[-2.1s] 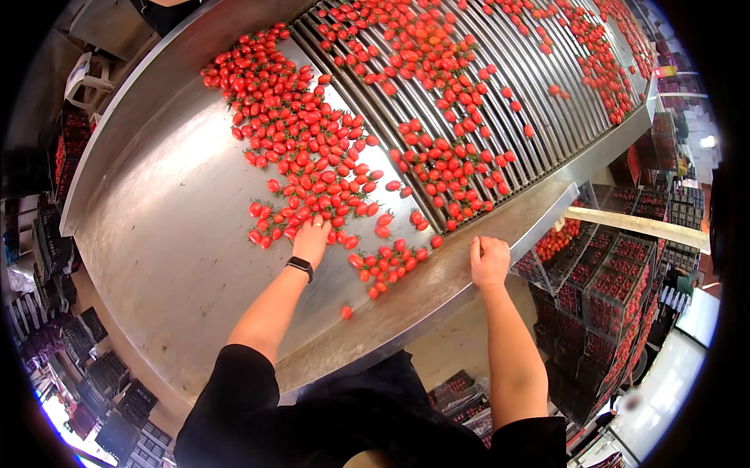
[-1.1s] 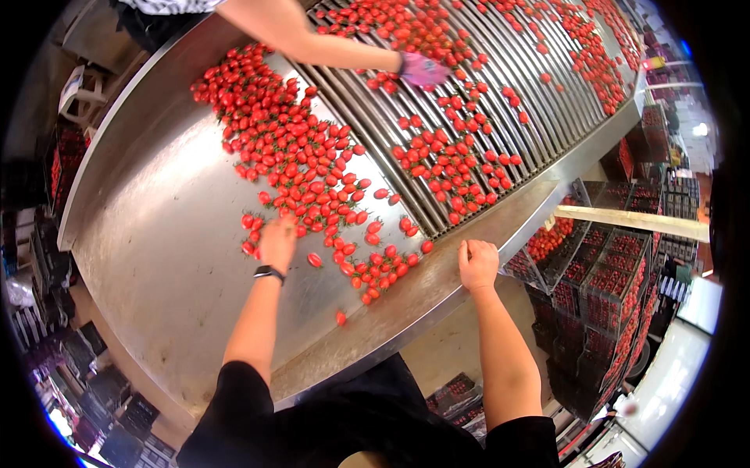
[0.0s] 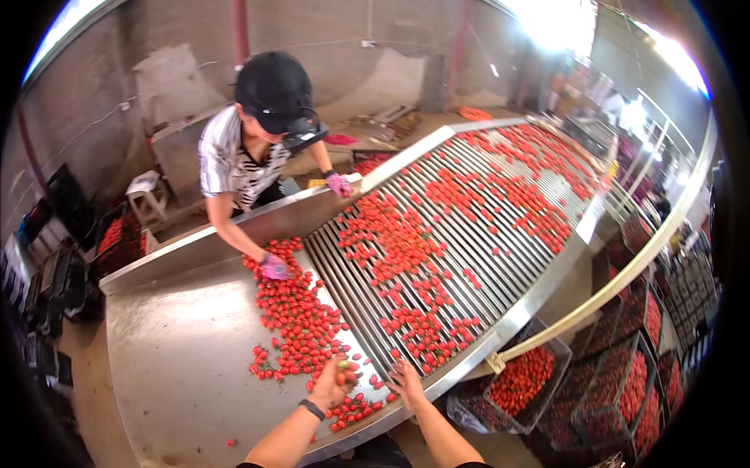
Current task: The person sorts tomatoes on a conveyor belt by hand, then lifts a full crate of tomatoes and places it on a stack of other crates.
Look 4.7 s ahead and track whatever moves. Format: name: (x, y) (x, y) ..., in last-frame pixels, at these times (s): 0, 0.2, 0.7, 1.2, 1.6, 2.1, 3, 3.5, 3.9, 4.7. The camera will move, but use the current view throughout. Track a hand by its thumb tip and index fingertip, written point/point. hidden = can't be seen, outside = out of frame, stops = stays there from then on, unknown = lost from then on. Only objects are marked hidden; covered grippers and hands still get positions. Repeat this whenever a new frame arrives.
small green tomato: (343, 365) (364, 367) (413, 369) (531, 391) hidden hidden hidden hidden hidden hidden
left hand: (336, 357)/(349, 359) (394, 378)/(390, 368) (369, 367)/(368, 359) (259, 407)/(258, 403) (281, 436)/(271, 426) (282, 442)/(273, 436) (289, 433)/(281, 429) (284, 429)/(278, 426) (291, 406)/(284, 401) (287, 386)/(279, 381)
right hand: (404, 366)/(398, 362) (405, 366)/(394, 360) (418, 362)/(410, 359) (531, 402)/(521, 400) (386, 382)/(383, 377) (371, 398)/(373, 396) (513, 386)/(513, 384) outside/(471, 463) (360, 345)/(349, 325) (308, 339)/(304, 325)

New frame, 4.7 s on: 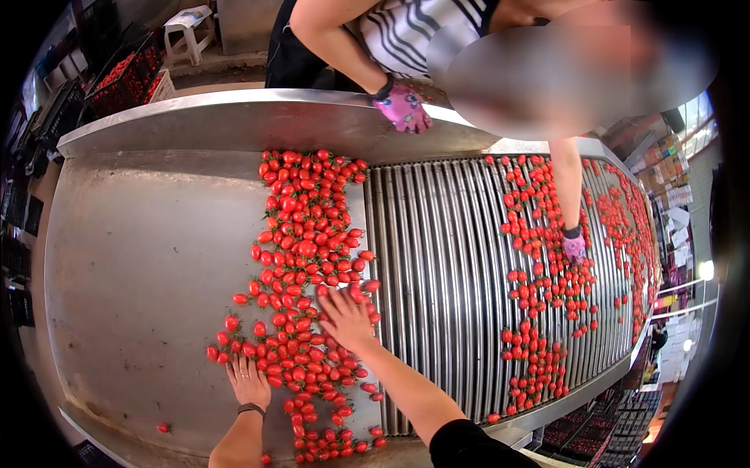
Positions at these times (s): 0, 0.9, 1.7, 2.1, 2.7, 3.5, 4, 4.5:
right hand: (322, 321)/(324, 296) (295, 235)/(300, 222) (302, 191)/(301, 184) (355, 201)/(347, 191) (368, 200)/(354, 184) (417, 338)/(419, 331) (439, 274)/(441, 266) (448, 258)/(444, 247)

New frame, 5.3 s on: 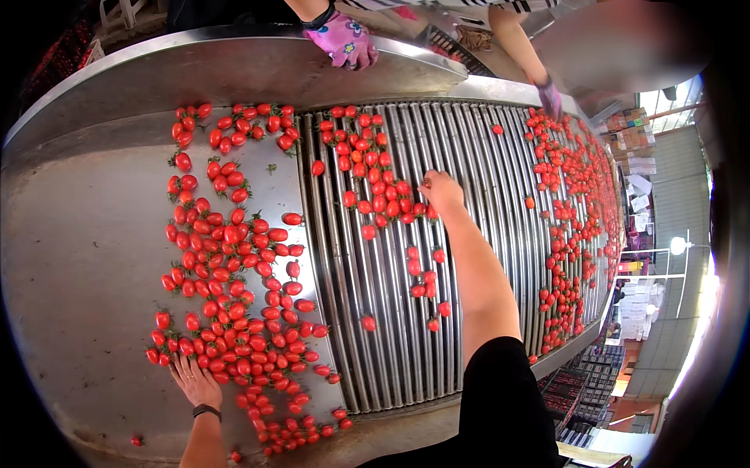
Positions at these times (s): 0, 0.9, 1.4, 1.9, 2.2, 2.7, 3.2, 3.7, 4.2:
handful of red-orange tomatoes: hidden hidden (423, 177) (365, 404) (423, 320) (425, 234) outside hidden hidden
left hand: (200, 371)/(188, 358) (204, 372)/(191, 358) (204, 372)/(192, 359) (197, 358)/(186, 346) (197, 354)/(185, 342) (191, 360)/(179, 348) (181, 342)/(170, 330) (203, 333)/(192, 316) (290, 375)/(286, 356)
right hand: (421, 189)/(428, 182) (384, 156)/(387, 153) (436, 161)/(421, 163) (377, 379)/(364, 389) (426, 303)/(422, 312) (412, 237)/(418, 230) outside (427, 429)/(437, 421) (459, 387)/(458, 386)

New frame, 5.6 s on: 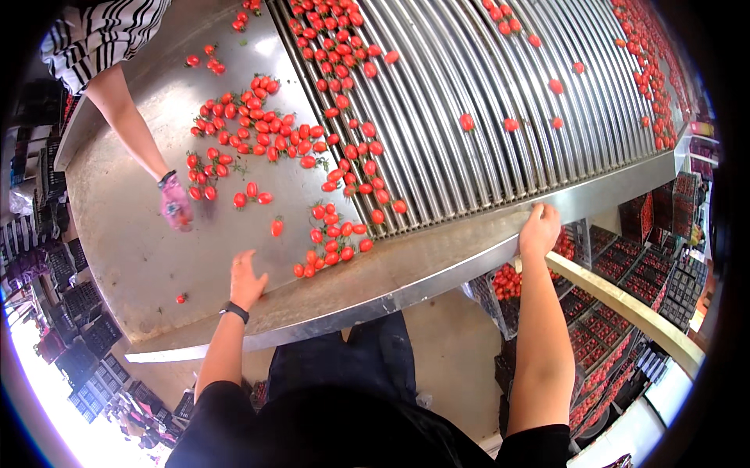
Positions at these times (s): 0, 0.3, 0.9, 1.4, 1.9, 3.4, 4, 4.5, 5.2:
left hand: (263, 275)/(254, 261) (296, 259)/(286, 260) (266, 172)/(251, 164) (328, 142)/(327, 134) (411, 125)/(401, 115) (293, 180)/(278, 167) (257, 215)/(241, 202) (263, 201)/(248, 191) (249, 169)/(245, 160)
right hand: (540, 206)/(539, 207) (532, 204)/(530, 206) (530, 211)/(526, 214) (525, 216)/(521, 218) (518, 215)/(516, 217) (501, 218)/(498, 220) (493, 222)/(492, 225) (486, 224)/(484, 228) (465, 229)/(465, 231)

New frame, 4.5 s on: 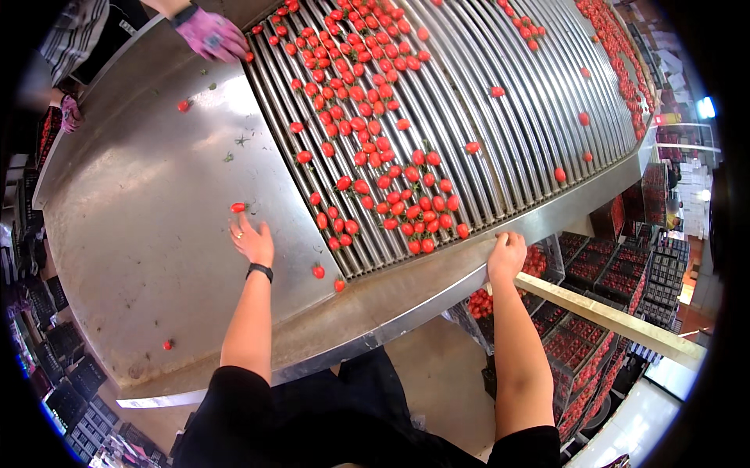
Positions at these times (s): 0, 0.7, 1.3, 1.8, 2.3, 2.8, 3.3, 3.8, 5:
left hand: (267, 225)/(249, 214) (247, 189)/(242, 180) (332, 269)/(331, 260) (320, 233)/(322, 232) (267, 178)/(269, 169) (192, 302)/(188, 295) (216, 420)/(211, 417) (226, 427)/(223, 425) (195, 449)/(194, 448)
right hand: (505, 234)/(501, 238) (486, 241)/(485, 243) (475, 248)/(474, 249) (468, 250)/(467, 252) (464, 257)/(461, 260) (458, 244)/(458, 248) (236, 290)/(236, 268) unknown

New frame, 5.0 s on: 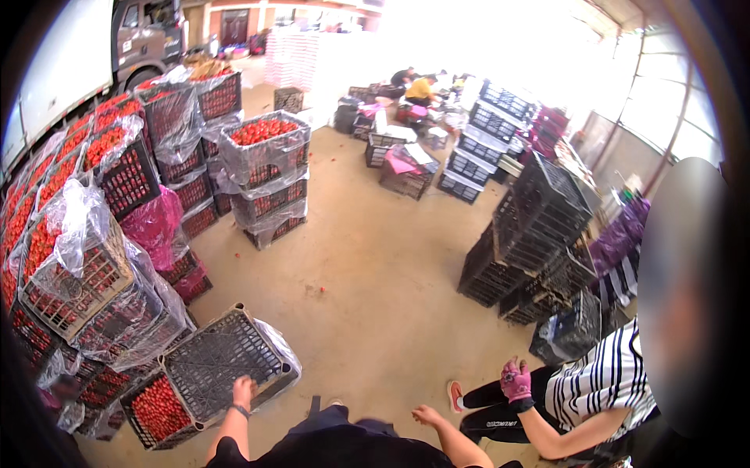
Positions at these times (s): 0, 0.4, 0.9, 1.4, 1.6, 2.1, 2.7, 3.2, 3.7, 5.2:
plastic-lined crate full of tomatoes: (266, 146) (266, 146) (266, 146) (261, 145) (256, 147) (264, 142) (265, 140) (294, 166) (357, 242) outside
left hand: (244, 379)/(248, 377) (245, 281)/(245, 278) (204, 197)/(205, 197) (212, 152)/(209, 147) (212, 153)/(210, 152) (220, 149)/(220, 150) (235, 135)/(237, 135) (279, 148)/(282, 149) (355, 224)/(358, 228) outside
right hand: (408, 411)/(409, 413) (425, 342)/(424, 344) (310, 205)/(310, 208) (251, 175)/(257, 185) (247, 171)/(250, 180) (246, 172)/(251, 182) (247, 174)/(251, 182) (282, 194)/(288, 202) (324, 269)/(330, 281) outside

